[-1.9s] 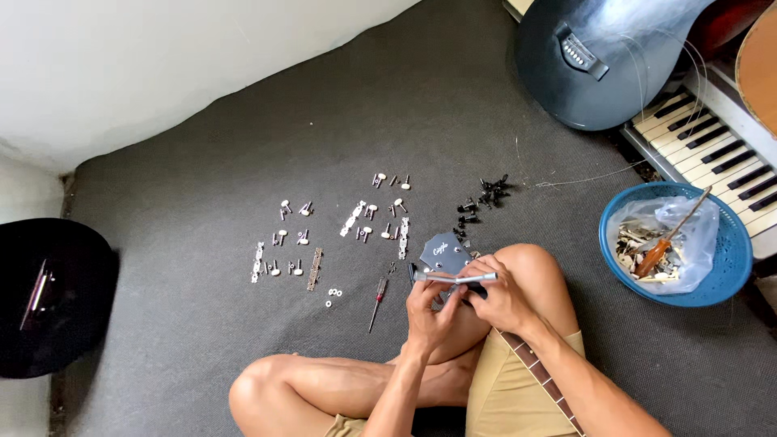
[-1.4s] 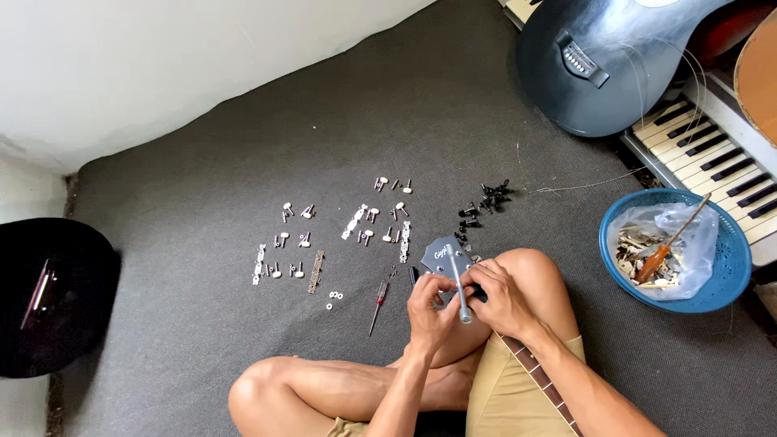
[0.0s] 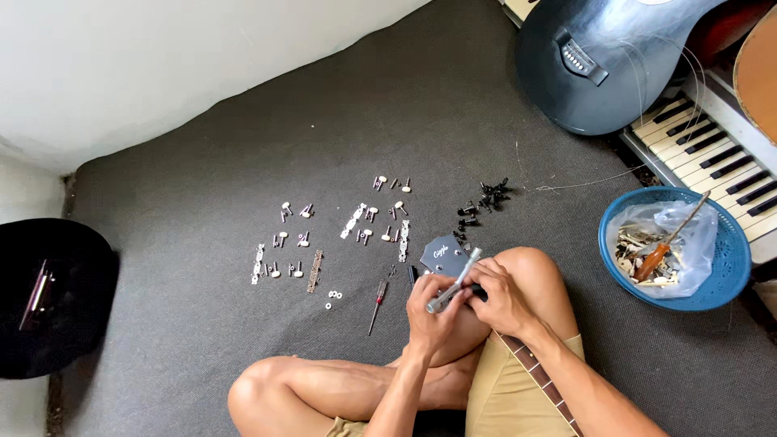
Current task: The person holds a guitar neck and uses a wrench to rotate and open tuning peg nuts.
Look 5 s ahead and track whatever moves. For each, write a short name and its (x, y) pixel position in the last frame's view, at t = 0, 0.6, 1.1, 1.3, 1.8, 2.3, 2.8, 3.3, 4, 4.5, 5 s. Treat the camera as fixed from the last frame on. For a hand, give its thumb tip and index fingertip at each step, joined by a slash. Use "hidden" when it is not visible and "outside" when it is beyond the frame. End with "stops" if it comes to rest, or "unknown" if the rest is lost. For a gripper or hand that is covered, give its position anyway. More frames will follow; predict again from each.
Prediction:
silver Y-shaped socket wrench: (456, 285) (458, 283) (457, 282) (457, 284) (456, 283) (434, 276) (383, 288) (402, 306) (359, 314) stops
small silver tuning peg nut: hidden hidden hidden hidden hidden hidden hidden hidden hidden (474, 274) (527, 227)
left hand: (464, 289)/(455, 285) (466, 290)/(449, 292) (461, 290)/(455, 286) (466, 290)/(452, 287) (465, 287)/(459, 283) (446, 278)/(442, 276) (390, 289)/(397, 287) (416, 301)/(420, 315) (364, 298)/(377, 312) stops
right hand: (464, 295)/(467, 290) (465, 293)/(465, 289) (464, 293)/(463, 288) (463, 295)/(463, 290) (481, 298)/(465, 279) (471, 300)/(462, 286) (461, 296)/(459, 291) (461, 290)/(458, 284) (471, 276)/(471, 274) (479, 262)/(481, 260) (525, 214)/(524, 214)

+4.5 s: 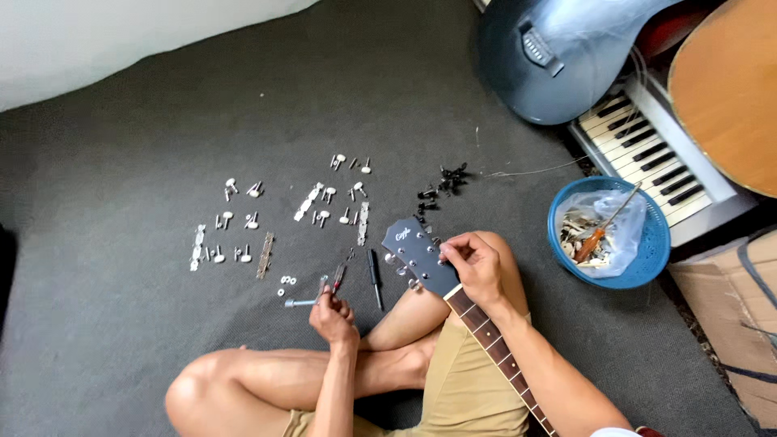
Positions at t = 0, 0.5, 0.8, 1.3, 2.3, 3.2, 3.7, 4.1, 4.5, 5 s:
silver Y-shaped socket wrench: (317, 301) (320, 301) (318, 298) (362, 276) (410, 251) (404, 255) (406, 249) (406, 250) (402, 252) (397, 259)
guitar neck with dark headstock: (489, 337) (490, 334) (490, 334) (496, 338) (492, 335) (494, 335) (499, 333) (501, 335) (505, 336) (510, 335)
small silver tuning peg nut: (441, 257) (488, 211) (486, 209) (493, 215) stops
left hand: (325, 285)/(334, 300) (327, 285)/(334, 296) (328, 289)/(330, 292) (357, 274)/(383, 268) (392, 246)/(399, 236) (385, 255)/(389, 257) (394, 272)/(394, 266) (397, 269)/(393, 265) (415, 269)/(413, 262) (415, 269)/(414, 262)
right hand: (446, 245)/(447, 244) (486, 200)/(485, 199) (485, 207)/(487, 211) (434, 261)/(431, 258) (410, 260)/(408, 258) (413, 259)/(421, 255) (414, 255)/(417, 253) (412, 257)/(414, 256) (407, 262)/(414, 258) (401, 268)/(411, 267)

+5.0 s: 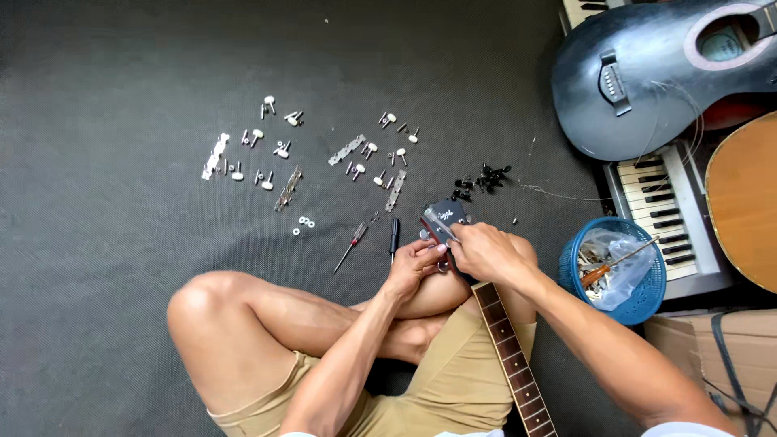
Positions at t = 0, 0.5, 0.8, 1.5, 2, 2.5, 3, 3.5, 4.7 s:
silver Y-shaped socket wrench: (448, 233) (446, 239) (448, 236) (453, 240) (457, 239) (459, 236) (458, 238) (465, 241) (457, 238)
guitar neck with dark headstock: (504, 334) (502, 332) (504, 333) (513, 337) (510, 343) (514, 356) (510, 346) (518, 337) (513, 335)
left hand: (449, 248)/(444, 241) (449, 248)/(443, 241) (429, 243)/(424, 245) (455, 251)/(452, 247) (457, 253)/(453, 247) (455, 254)/(446, 255) (451, 252)/(443, 253) (456, 254)/(452, 256) (464, 251)/(456, 247)
right hand: (453, 243)/(457, 244) (454, 246)/(460, 246) (455, 249)/(465, 244) (463, 252)/(467, 234) (475, 252)/(482, 246) (454, 243)/(453, 236) (455, 247)/(452, 242) (467, 247)/(462, 245) (469, 248)/(467, 237)

